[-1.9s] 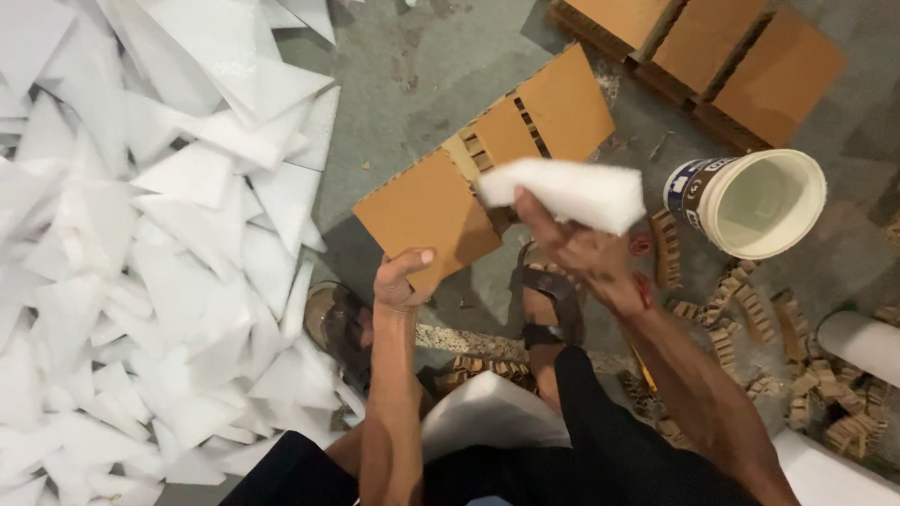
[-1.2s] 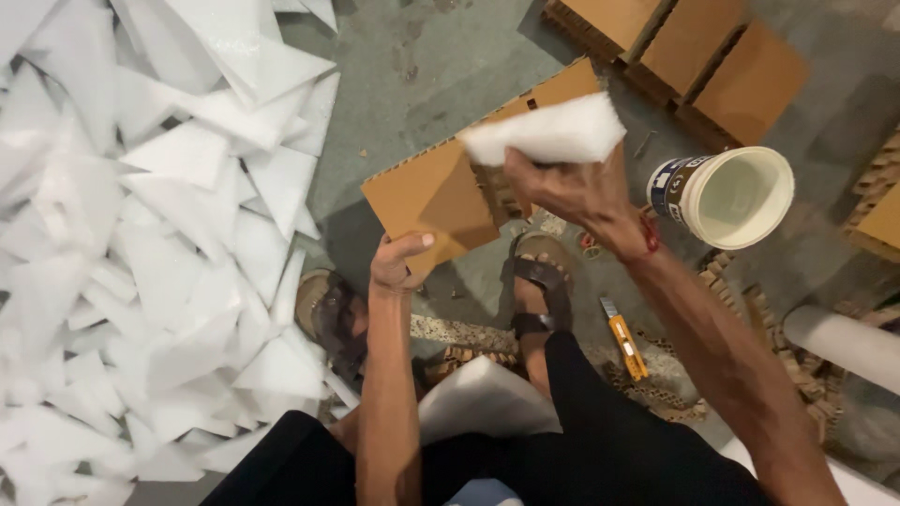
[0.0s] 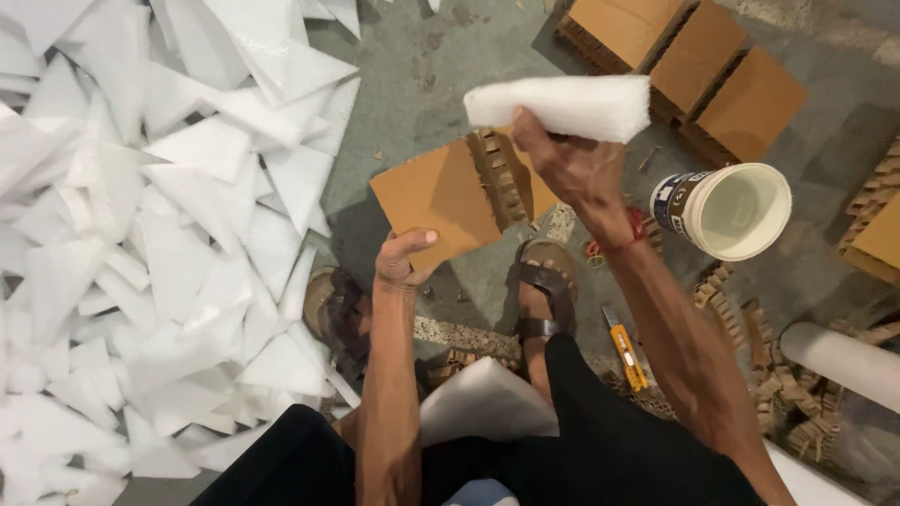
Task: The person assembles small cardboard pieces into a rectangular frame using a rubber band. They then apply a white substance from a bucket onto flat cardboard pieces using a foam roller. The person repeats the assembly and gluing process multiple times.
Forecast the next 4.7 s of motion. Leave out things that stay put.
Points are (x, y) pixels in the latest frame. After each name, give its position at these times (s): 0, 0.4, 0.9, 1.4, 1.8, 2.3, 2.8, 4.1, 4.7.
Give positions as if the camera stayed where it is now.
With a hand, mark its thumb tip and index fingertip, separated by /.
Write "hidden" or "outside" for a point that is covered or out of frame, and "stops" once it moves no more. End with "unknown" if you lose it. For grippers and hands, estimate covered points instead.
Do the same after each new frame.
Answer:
three-panel honeycomb cardboard strip: (503, 180) (498, 157) (481, 162) (494, 174) (508, 176) (508, 178) (513, 177) (527, 177) (523, 163)
white foam glue applicator stick: (560, 107) (563, 227) (646, 229) (827, 265) (756, 223) (830, 238) (723, 246) (608, 160) (613, 142)
left hand: (428, 238)/(438, 202) (413, 229)/(420, 199) (452, 197)/(362, 159) (496, 224)/(473, 137) (506, 231)/(486, 138) (506, 236)/(487, 143) (517, 234)/(491, 143) (528, 233)/(506, 148) (524, 221)/(497, 140)
right hand: (514, 125)/(527, 102) (539, 234)/(539, 218) (611, 225)/(614, 212) (791, 252)/(813, 245) (728, 228)/(753, 215) (805, 236)/(797, 237) (690, 252)/(698, 228) (583, 172)/(594, 154) (583, 152)/(592, 141)

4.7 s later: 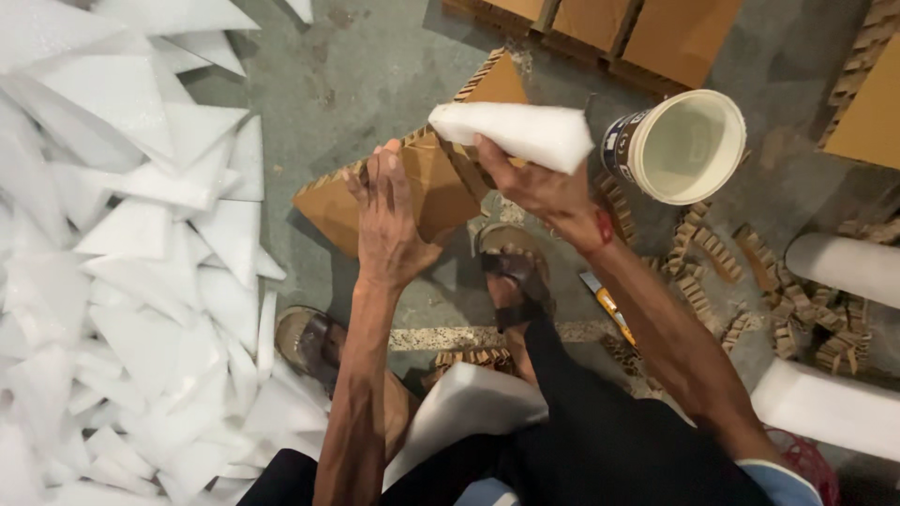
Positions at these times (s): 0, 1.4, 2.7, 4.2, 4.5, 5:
three-panel honeycomb cardboard strip: (433, 171) (417, 163) (406, 164) (409, 159) stops
white foam glue applicator stick: (513, 132) (727, 175) (544, 186) (444, 57) (436, 57) (476, 132)
left hand: (458, 226)/(388, 160) (382, 265)/(305, 201) (380, 246)/(318, 195) (392, 243)/(330, 195) stops
right hand: (484, 151)/(492, 136) (700, 185)/(718, 170) (512, 195)/(531, 171) (422, 87)/(440, 59) (428, 88)/(437, 67) (466, 154)/(469, 139)

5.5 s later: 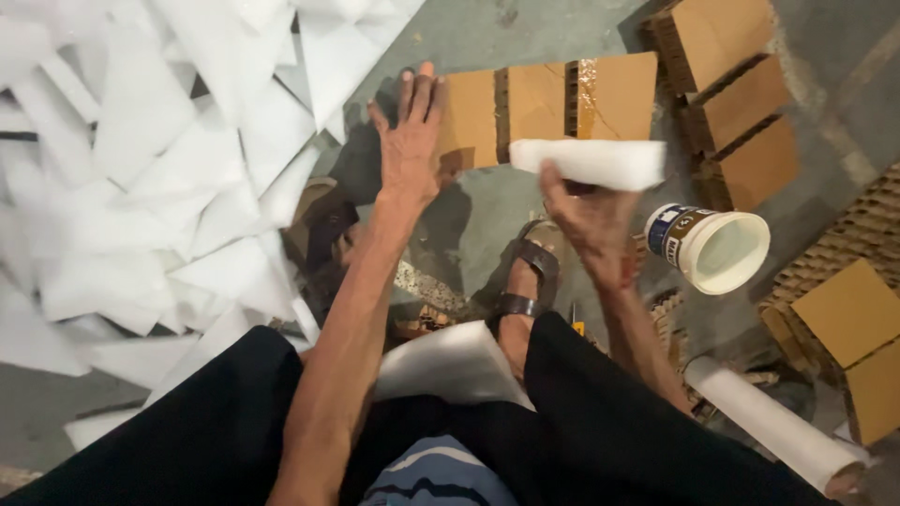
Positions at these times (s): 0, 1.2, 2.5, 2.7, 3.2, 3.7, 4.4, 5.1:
three-panel honeycomb cardboard strip: (536, 107) (534, 88) (535, 95) (534, 96) (537, 97) (529, 101) (533, 99) (543, 107)
white foam glue applicator stick: (588, 162) (499, 98) (546, 99) (518, 58) (595, 107) (528, 158) (507, 70) (726, 355)
left hand: (457, 163)/(438, 78) (444, 166)/(430, 79) (449, 157)/(430, 71) (449, 163)/(432, 74) (450, 148)/(433, 66) (453, 166)/(427, 75) (446, 162)/(427, 69) (457, 164)/(453, 68)
right hand: (547, 162)/(560, 154) (474, 89)/(479, 91) (507, 109)/(514, 92) (491, 72)/(500, 66) (500, 158)/(511, 150) (502, 167)/(511, 147) (482, 94)/(494, 76) (694, 343)/(692, 325)

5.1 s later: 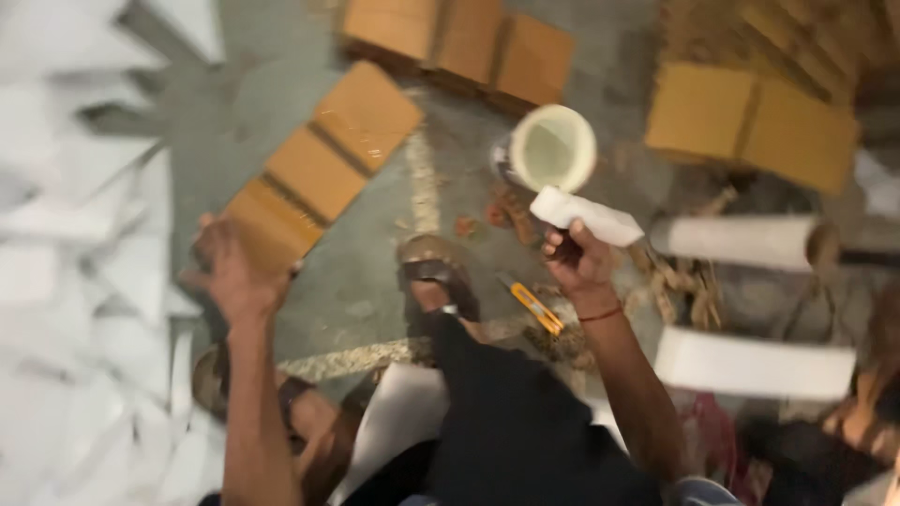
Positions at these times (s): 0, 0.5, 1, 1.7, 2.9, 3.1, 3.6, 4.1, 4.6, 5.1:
three-panel honeycomb cardboard strip: (315, 173) (312, 171) (282, 168) (279, 184) (260, 187) (264, 194) (269, 238) (269, 230) (278, 215) (306, 196)
white foam glue applicator stick: (585, 216) (593, 200) (557, 201) (557, 201) (557, 201) (557, 201) (557, 201) (557, 201) (557, 201) hidden
left hand: (299, 264)/(225, 216) (300, 264)/(229, 215) (272, 264)/(187, 219) (270, 274)/(190, 232) (262, 273)/(184, 230) (267, 268)/(168, 254) (222, 263)/(188, 260) (238, 242)/(211, 230) (261, 228)/(233, 228) (268, 204)/(248, 201)
right hand: (576, 222)/(566, 209) (585, 200)/(581, 198) (446, 243)/(443, 250) (341, 136)/(365, 99) (305, 158)/(304, 120) (311, 161)/(309, 124) (303, 215)/(311, 191) (294, 225)/(298, 200) (298, 223)/(305, 197) (311, 202)/(320, 162)

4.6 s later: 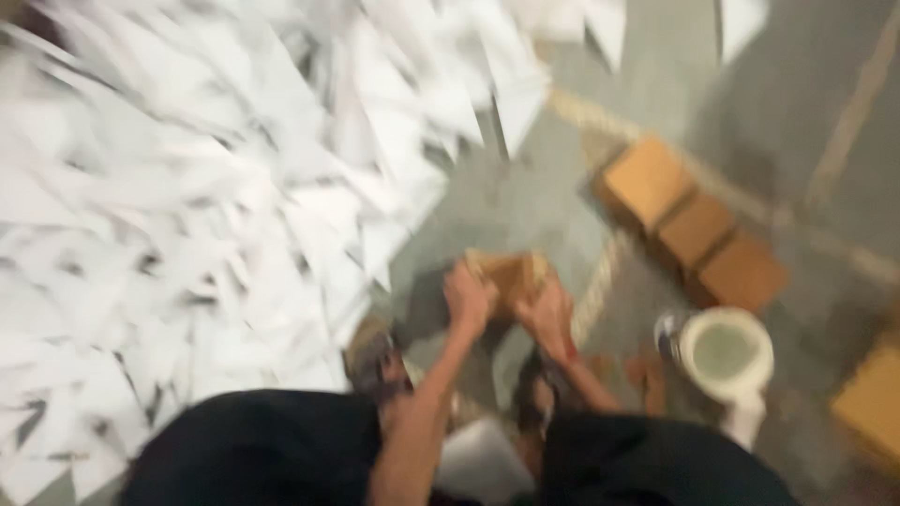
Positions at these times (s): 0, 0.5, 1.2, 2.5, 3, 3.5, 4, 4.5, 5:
three-panel honeycomb cardboard strip: (506, 281) (533, 282) (533, 287) (532, 288) (531, 291) (531, 292) (524, 291) (514, 286) (513, 288)
left hand: (488, 281)/(471, 268) (506, 270)/(494, 259) (501, 273)/(487, 259) (502, 273)/(485, 260) (503, 273)/(484, 263) (504, 276)/(483, 265) (495, 274)/(477, 265) (489, 277)/(468, 268) (489, 278)/(468, 270)
right hand: (517, 296)/(534, 283) (535, 289)/(559, 268) (544, 295)/(564, 287) (543, 295)/(573, 266) (544, 296)/(572, 269) (543, 300)/(570, 273) (534, 300)/(564, 269) (535, 296)/(557, 270) (534, 301)/(556, 273)

